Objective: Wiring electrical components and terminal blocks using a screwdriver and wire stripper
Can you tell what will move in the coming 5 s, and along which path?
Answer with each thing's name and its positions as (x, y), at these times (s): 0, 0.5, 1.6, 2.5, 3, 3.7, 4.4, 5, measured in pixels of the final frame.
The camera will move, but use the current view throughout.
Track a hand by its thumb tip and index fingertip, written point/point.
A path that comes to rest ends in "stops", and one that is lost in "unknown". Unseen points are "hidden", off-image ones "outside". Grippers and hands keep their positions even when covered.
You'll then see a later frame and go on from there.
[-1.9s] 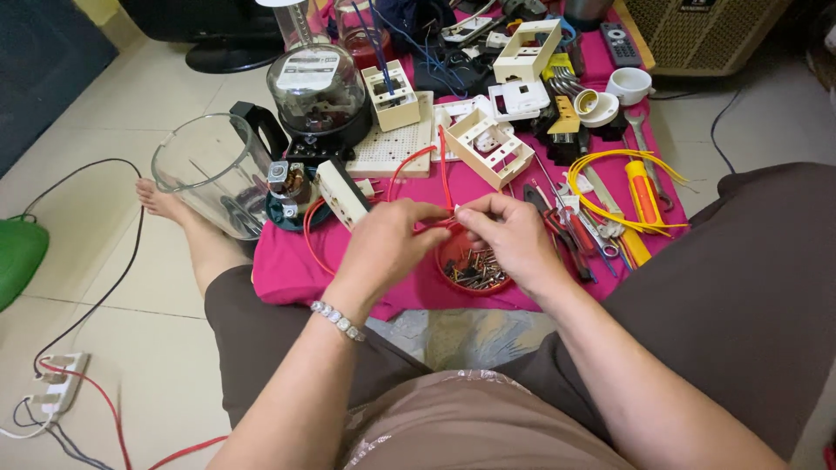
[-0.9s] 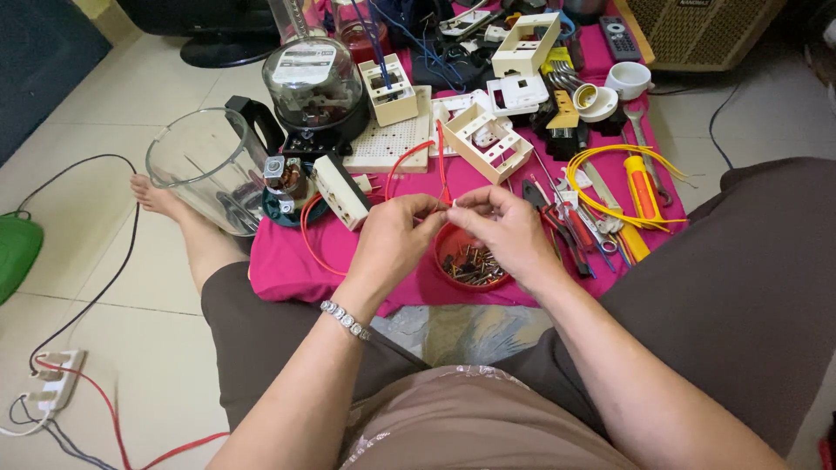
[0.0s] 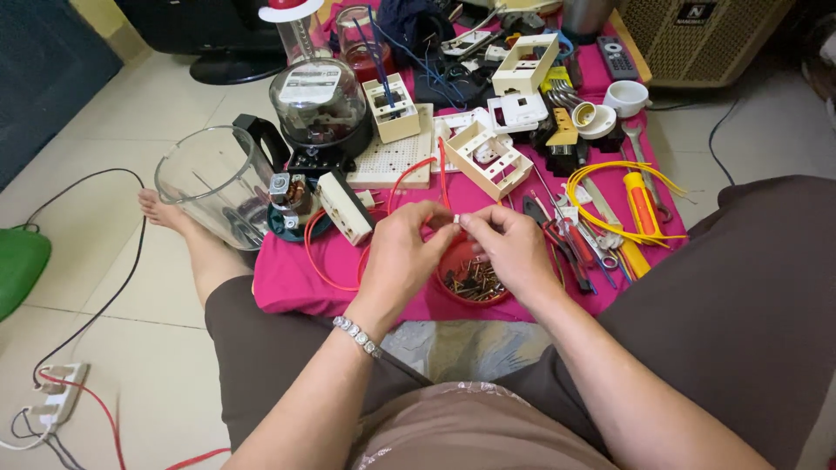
red electrical wire: (447, 222) (449, 222) (446, 230) (448, 230) (448, 233) (448, 231) (448, 230) (448, 243)
left hand: (454, 232)/(454, 220) (455, 232)/(453, 233) (448, 237)/(451, 234) (450, 241)/(449, 237) (448, 246)/(442, 243) (446, 242)/(443, 243) (443, 242)/(442, 241) (449, 261)/(452, 254)
right hand: (467, 223)/(465, 228) (469, 218)/(468, 228) (476, 207)/(466, 220) (460, 230)/(461, 220) (463, 249)/(455, 235) (466, 245)/(462, 231) (469, 244)/(470, 246) (461, 245)/(457, 236)

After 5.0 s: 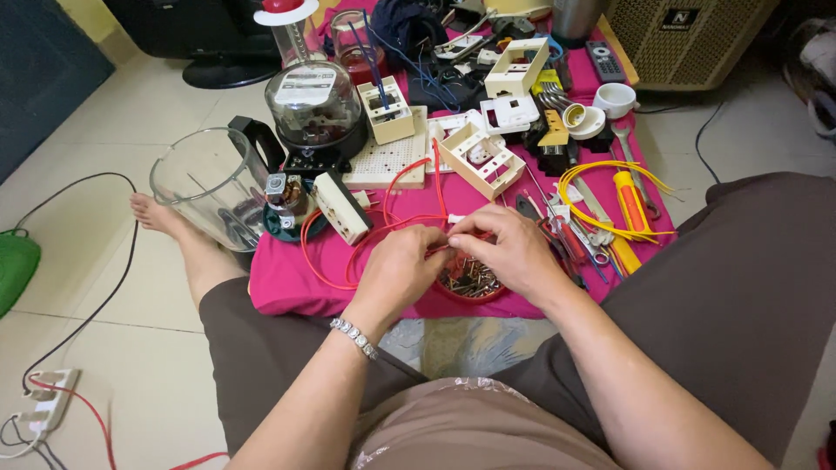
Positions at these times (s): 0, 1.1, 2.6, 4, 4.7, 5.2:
left hand: (446, 259)/(449, 252) (451, 245)/(451, 240) (444, 242)/(441, 239) (451, 248)/(456, 239) (446, 251)/(454, 248) (455, 244)/(459, 238)
right hand: (457, 244)/(453, 235) (463, 238)/(464, 230) (463, 240)/(461, 249) (464, 234)/(461, 246) stops

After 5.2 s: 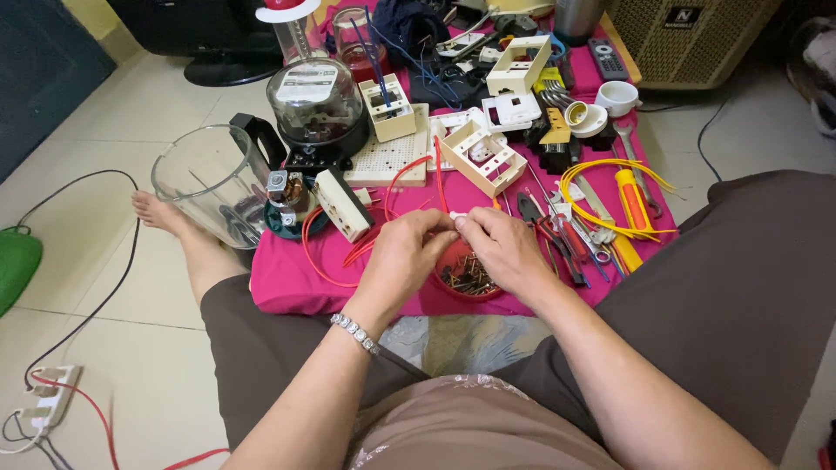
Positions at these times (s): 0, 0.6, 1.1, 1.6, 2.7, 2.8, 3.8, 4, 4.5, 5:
red electrical wire: (451, 226) (455, 223) (452, 219) (449, 215) (445, 215) (444, 215) (446, 228) (447, 228) (433, 224) (448, 219)
left hand: (455, 238)/(459, 232) (455, 237)/(458, 230) (447, 226)/(451, 221) (447, 222)/(453, 223) (441, 238)/(445, 235) (440, 237)/(445, 234) (438, 241)/(444, 239) (437, 240)/(443, 237) (425, 238)/(430, 237) (441, 228)/(444, 227)
right hand: (463, 223)/(467, 242) (466, 220)/(470, 243) (473, 215)/(471, 229) (459, 225)/(453, 207) (468, 221)/(464, 215) (463, 225)/(459, 214) (456, 234)/(452, 226) (457, 233)/(452, 224) (486, 205)/(484, 201) (482, 205)/(473, 205)

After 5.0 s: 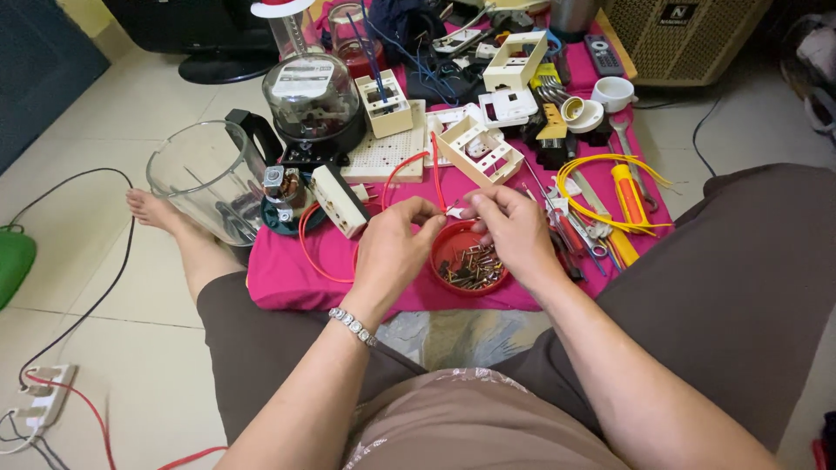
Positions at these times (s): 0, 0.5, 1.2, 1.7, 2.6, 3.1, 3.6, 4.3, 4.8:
red electrical wire: (443, 214) (442, 215) (442, 213) (443, 213) (445, 218) (441, 223) (430, 216) (457, 230) (457, 209)
left hand: (436, 222)/(439, 222) (437, 225)/(439, 222) (437, 220)/(439, 218) (433, 218)/(439, 217) (439, 227)/(441, 225) (441, 231)/(440, 231) (427, 226)/(432, 222) (444, 239)/(449, 238) (449, 208)/(450, 207)
right hand: (477, 200)/(468, 200) (463, 211)/(462, 209) (457, 212)/(452, 198) (459, 212)/(458, 206) (460, 217)/(458, 214) (483, 210)/(479, 208) (532, 202)/(534, 217) (474, 238)/(469, 231) (473, 206)/(476, 224)

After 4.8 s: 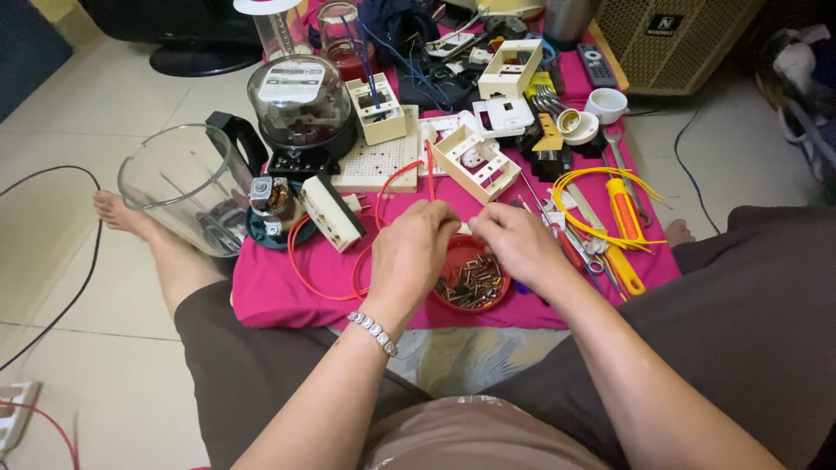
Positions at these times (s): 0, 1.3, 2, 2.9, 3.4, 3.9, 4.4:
red electrical wire: (457, 226) (440, 210) (439, 215) (347, 265) stops
yellow socket cover: (547, 133) (547, 133) (546, 120) (554, 144) (472, 176) (540, 191) (526, 204)
black socket base: hidden (536, 133) (526, 139) (525, 186) (463, 228) (443, 219) (431, 219)
left hand: (452, 229)/(453, 228) (440, 190)/(444, 200) (441, 197)/(445, 202) (418, 211)/(414, 198) (438, 205)/(430, 209) (429, 217)/(404, 204) (410, 215)/(398, 207)
right hand: (476, 225)/(478, 243) (557, 122)/(561, 137) (533, 132)/(533, 120) (569, 180)/(571, 157) (495, 218)/(484, 201) (535, 210)/(556, 195) (564, 239)/(570, 225)

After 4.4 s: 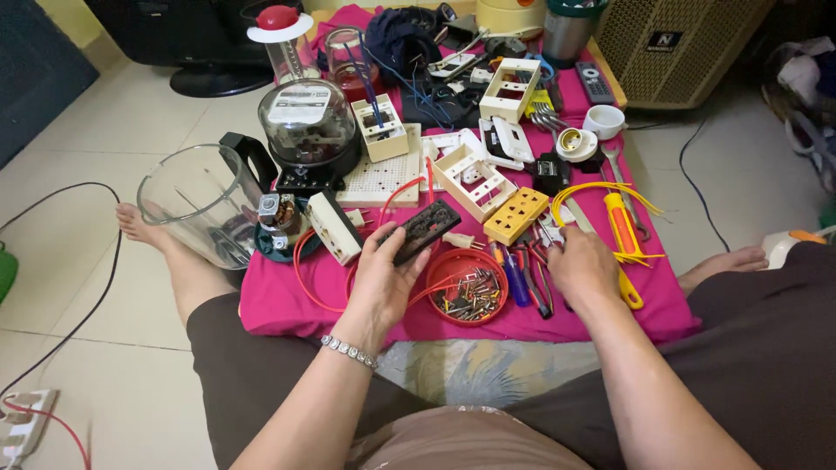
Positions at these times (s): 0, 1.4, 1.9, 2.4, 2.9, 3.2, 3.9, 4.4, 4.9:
long screwdriver with red handle: (549, 238) (472, 272) (471, 273) (474, 270) (474, 272) (474, 271) (483, 277) (479, 267) (478, 270)
left hand: (401, 227)/(391, 220) (416, 239)/(405, 222) (423, 242)/(411, 225) (425, 243)/(413, 222) (423, 244)/(416, 232) stops
right hand: (555, 249)/(563, 236) (496, 304)/(489, 285) (498, 303)/(489, 284) (500, 305)/(494, 281) (499, 305)/(491, 281) (500, 294)/(491, 279) (510, 285)/(489, 278) (500, 302)/(488, 271) (511, 290)/(500, 280)

